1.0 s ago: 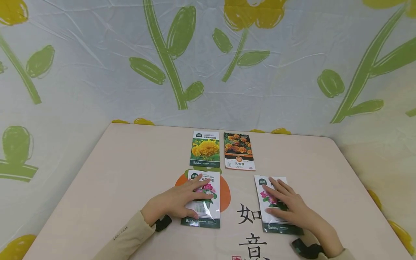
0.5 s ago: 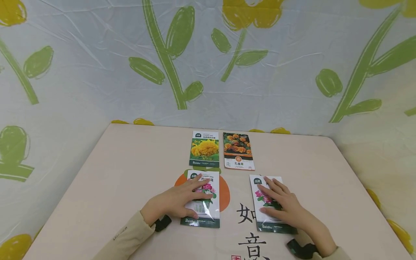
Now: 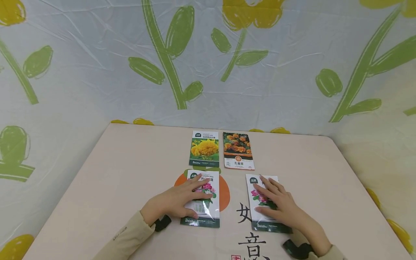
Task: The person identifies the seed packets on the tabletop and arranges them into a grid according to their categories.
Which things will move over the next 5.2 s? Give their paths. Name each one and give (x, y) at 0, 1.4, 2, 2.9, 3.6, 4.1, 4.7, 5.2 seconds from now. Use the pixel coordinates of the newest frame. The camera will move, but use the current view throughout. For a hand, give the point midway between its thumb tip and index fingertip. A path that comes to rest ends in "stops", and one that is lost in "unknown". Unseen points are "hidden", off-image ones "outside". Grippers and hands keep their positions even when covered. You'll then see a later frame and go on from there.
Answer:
pink flower seed packet: (266, 203) (257, 203) (253, 202) (249, 202) (247, 201) stops
right hand: (261, 197) (251, 196) (247, 196) (243, 195) unknown

